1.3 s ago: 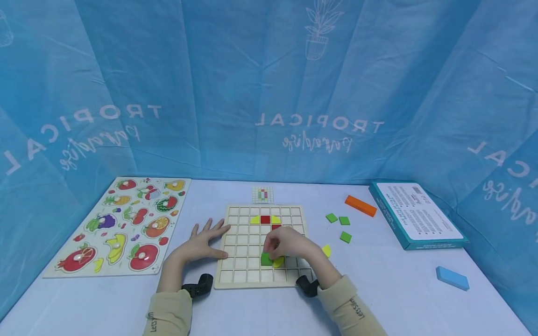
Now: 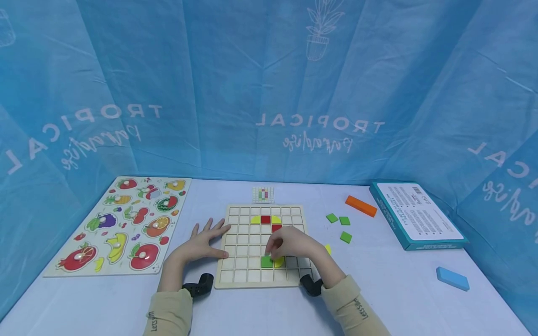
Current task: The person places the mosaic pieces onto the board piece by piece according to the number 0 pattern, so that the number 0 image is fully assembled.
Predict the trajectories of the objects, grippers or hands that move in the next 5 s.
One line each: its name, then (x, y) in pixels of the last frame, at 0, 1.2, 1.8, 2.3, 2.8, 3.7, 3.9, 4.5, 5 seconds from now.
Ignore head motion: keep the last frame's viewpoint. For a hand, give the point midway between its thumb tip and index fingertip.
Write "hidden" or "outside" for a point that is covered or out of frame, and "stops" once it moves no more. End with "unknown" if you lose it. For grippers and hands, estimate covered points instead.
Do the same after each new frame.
yellow quarter-circle mosaic tile: (328, 249) (328, 249) (326, 250) (328, 249) (325, 245) (298, 239) (290, 239) (270, 244) (259, 253)
right hand: (265, 254) (298, 243) (315, 249) (318, 250) (316, 245) (290, 235) (283, 235) (263, 241) (252, 250)

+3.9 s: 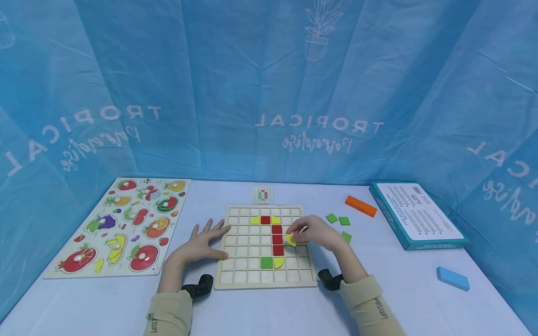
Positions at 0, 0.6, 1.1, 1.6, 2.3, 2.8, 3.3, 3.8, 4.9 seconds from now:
yellow quarter-circle mosaic tile: (290, 240) (270, 245) (259, 253) (254, 260) stops
right hand: (283, 235) (262, 242) (252, 250) (247, 255) (247, 257) (249, 257) (252, 255) (266, 238) (297, 219)

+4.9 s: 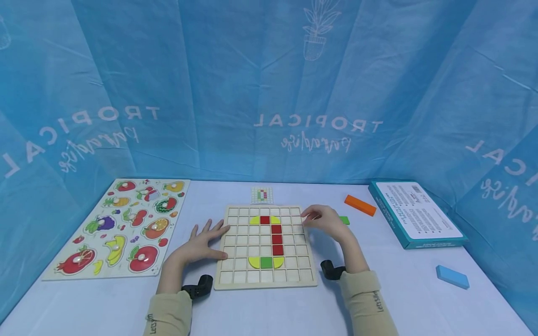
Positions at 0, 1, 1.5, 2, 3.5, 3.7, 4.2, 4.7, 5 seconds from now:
green square mosaic tile: hidden (331, 217) (329, 227) (329, 228) (321, 217) (318, 215) (314, 215) (307, 216) (304, 217)
right hand: (297, 219) (320, 218) (319, 225) (319, 226) (313, 215) (311, 211) (307, 211) (300, 211) (297, 211)

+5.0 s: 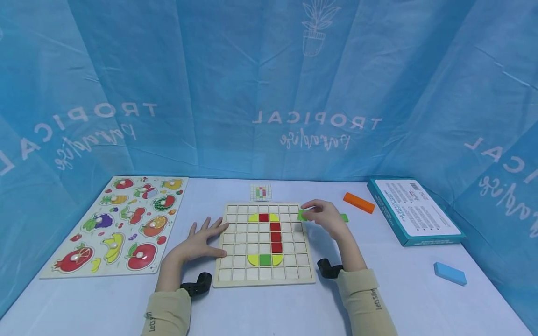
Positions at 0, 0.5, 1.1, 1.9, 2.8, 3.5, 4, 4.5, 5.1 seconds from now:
green square mosaic tile: (303, 215) (294, 213) (273, 216) (253, 225) stops
right hand: (296, 209) (287, 209) (267, 212) (248, 221) (251, 225) (261, 216) (276, 211) (288, 210) (310, 206)

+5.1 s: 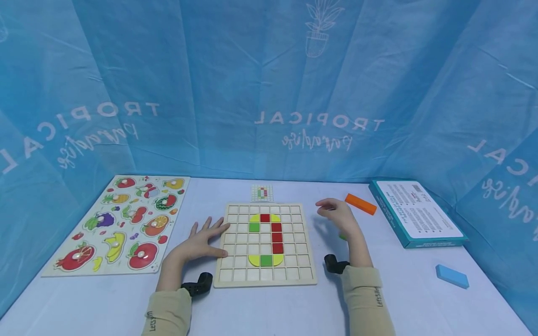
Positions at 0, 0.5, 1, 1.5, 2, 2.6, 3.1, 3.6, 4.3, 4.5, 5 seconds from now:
green square mosaic tile: hidden hidden (343, 222) (341, 221) (333, 214) (323, 211) (314, 209) (306, 211) (288, 215) (279, 218) (260, 229)
right hand: (311, 207) (329, 212) (334, 222) (333, 221) (328, 212) (317, 207) (307, 205) (300, 207) (281, 211) (274, 214) (255, 225)

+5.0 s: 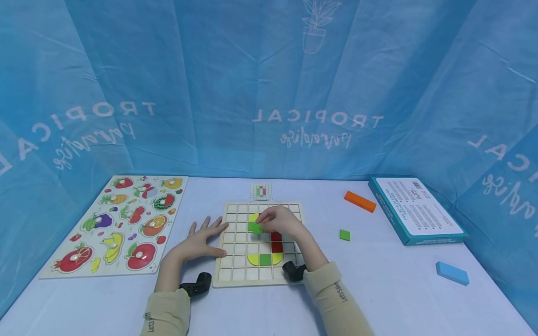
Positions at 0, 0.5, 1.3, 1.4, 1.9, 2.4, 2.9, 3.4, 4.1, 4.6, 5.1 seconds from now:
right hand: (253, 224) (250, 231) (249, 234) (249, 234) (256, 222) (273, 217) (295, 214) (314, 216) (332, 219) (335, 232) (336, 233)

